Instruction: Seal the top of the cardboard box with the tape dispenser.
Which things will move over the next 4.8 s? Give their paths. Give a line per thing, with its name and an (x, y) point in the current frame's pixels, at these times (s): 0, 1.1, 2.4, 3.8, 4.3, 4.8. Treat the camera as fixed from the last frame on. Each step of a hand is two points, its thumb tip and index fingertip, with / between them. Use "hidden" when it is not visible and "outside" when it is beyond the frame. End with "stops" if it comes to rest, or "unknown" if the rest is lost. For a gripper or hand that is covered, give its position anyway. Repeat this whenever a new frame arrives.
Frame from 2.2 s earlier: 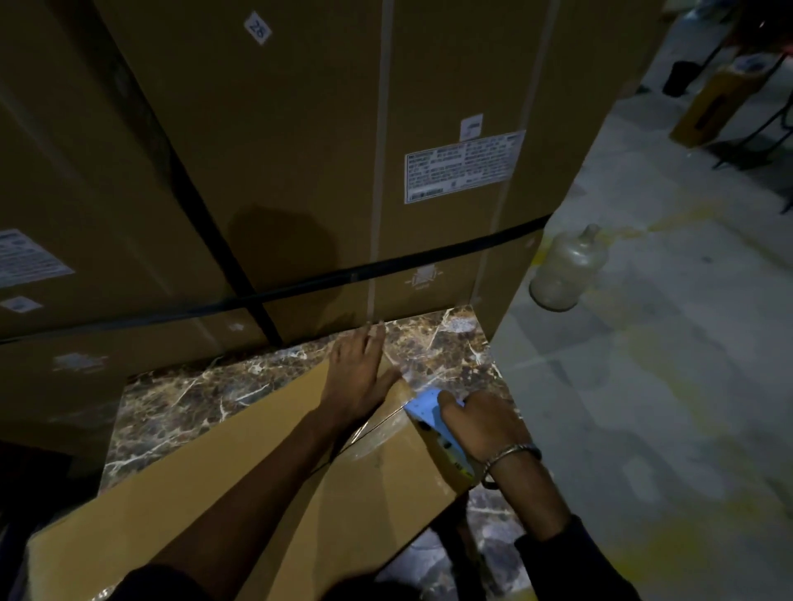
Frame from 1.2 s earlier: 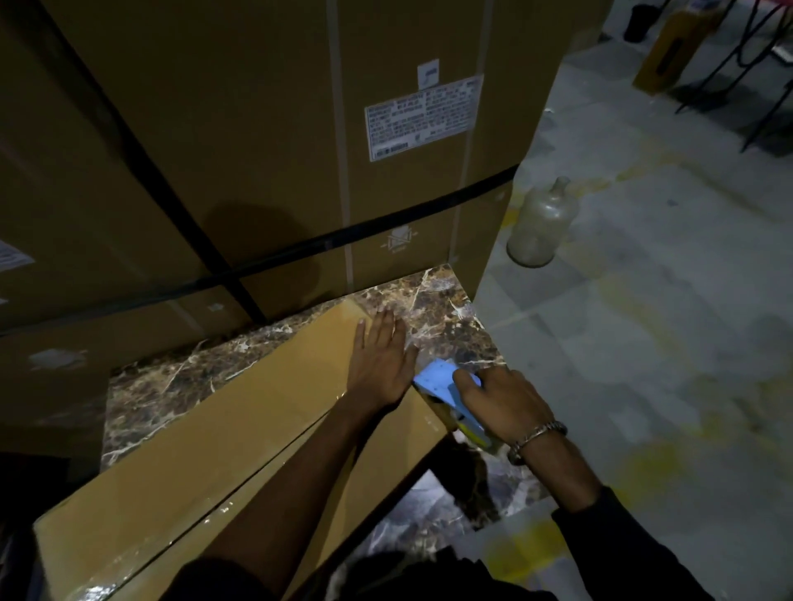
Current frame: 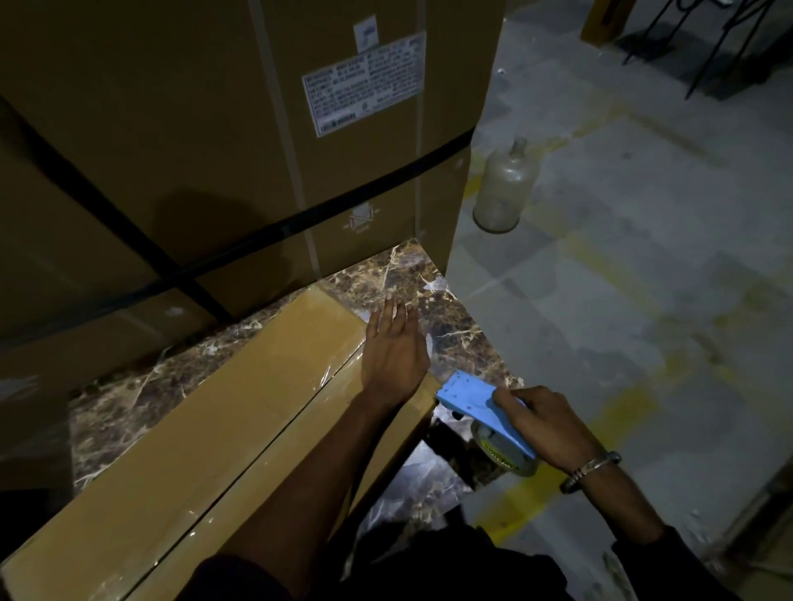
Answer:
blue tape dispenser: (486, 419) (480, 432) (479, 440) (489, 411) stops
left hand: (420, 333)/(410, 311) (422, 337)/(412, 311) (419, 345)/(413, 315) (383, 324)/(365, 292) (387, 328)/(362, 305) (305, 337)/(271, 322)
right hand: (495, 390)/(525, 423) (485, 405)/(501, 436) (480, 412)/(505, 431) (421, 375)/(422, 350) (425, 345)/(418, 354) (396, 346)/(394, 326)

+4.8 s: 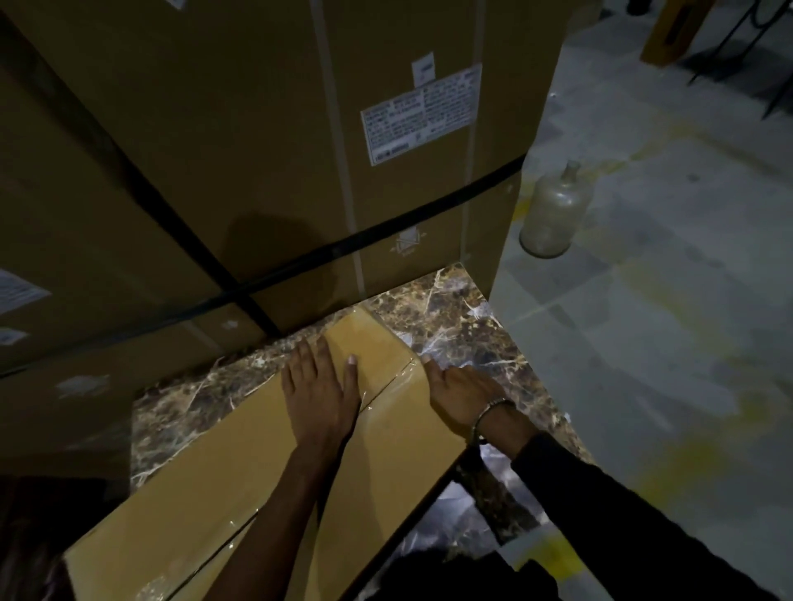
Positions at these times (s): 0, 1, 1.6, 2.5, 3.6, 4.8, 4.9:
brown boAt cardboard box: (279, 483) (279, 483) (291, 489) (330, 381) stops
blue tape dispenser: (534, 450) (534, 450) (534, 450) (534, 450) (425, 467) (133, 472) (133, 472)
left hand: (349, 359)/(317, 342) (344, 360)/(317, 343) (155, 579)/outside (237, 429)/(180, 441) (269, 437)/(274, 429) (143, 414)/(142, 411) (140, 410)/(138, 408)
right hand: (439, 374)/(438, 353) (340, 309)/(358, 310) (364, 377)/(397, 337) (417, 297)/(432, 263) (420, 487)/(439, 477) (125, 454)/(145, 469) (131, 452)/(145, 471)

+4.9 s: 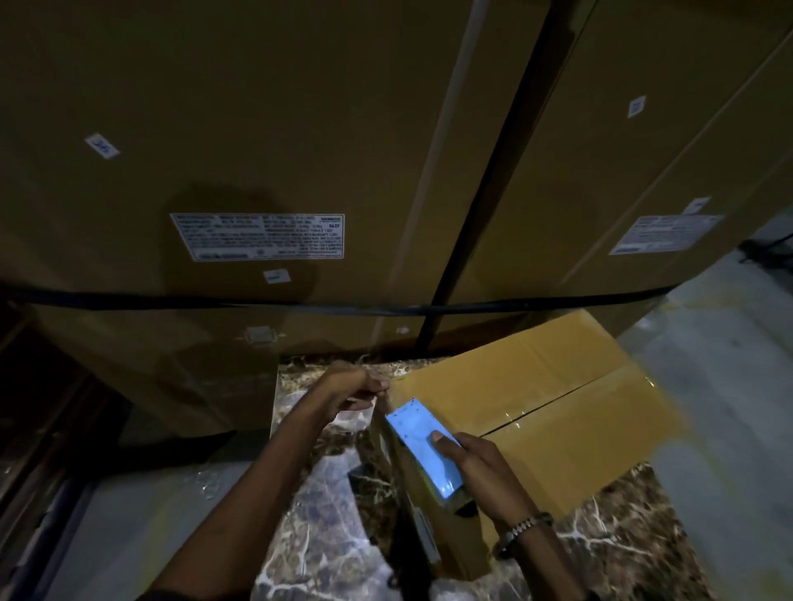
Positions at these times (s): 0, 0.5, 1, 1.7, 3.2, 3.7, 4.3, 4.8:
blue tape dispenser: (426, 451) (410, 427) (410, 426) (428, 468) (473, 558) outside outside outside
left hand: (383, 389)/(385, 388) (380, 381)/(381, 383) (399, 386)/(398, 377) (406, 391)/(400, 381) (469, 475)/(446, 412) (466, 453)/(444, 409) (495, 465)/(450, 424) (519, 511)/(495, 463)
right hand: (434, 433)/(430, 454) (412, 400)/(421, 437) (409, 397)/(417, 433) (430, 440)/(437, 472) (476, 531)/(510, 572) outside outside outside

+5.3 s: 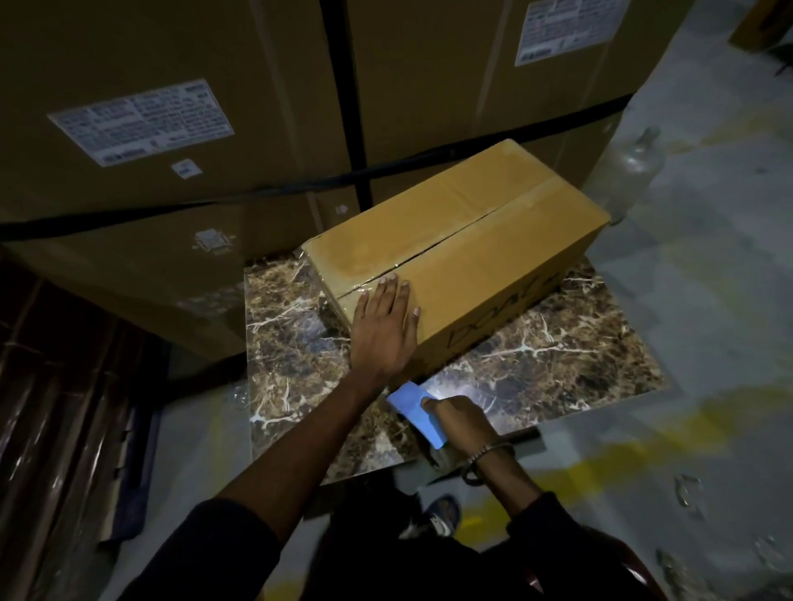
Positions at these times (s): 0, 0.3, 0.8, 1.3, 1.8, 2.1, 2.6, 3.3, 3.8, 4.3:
blue tape dispenser: (421, 420) (445, 413) (547, 362) (540, 366) (537, 359) stops
left hand: (414, 310)/(401, 284) (401, 308)/(402, 284) (401, 310)/(402, 285) (400, 311)/(398, 283) (405, 315)/(394, 300) (406, 339)/(370, 311) (375, 313)/(340, 305) (327, 264)/(307, 264) (321, 230)/(296, 226) (327, 243)/(308, 265)
right hand: (435, 401)/(435, 406) (453, 403)/(460, 429) (540, 377)/(549, 387) (524, 378)/(541, 389) (443, 276)/(455, 265) (445, 289)/(452, 265) (446, 289)/(453, 268) (376, 280)/(380, 252) (374, 279)/(379, 251) (381, 278)/(381, 256)

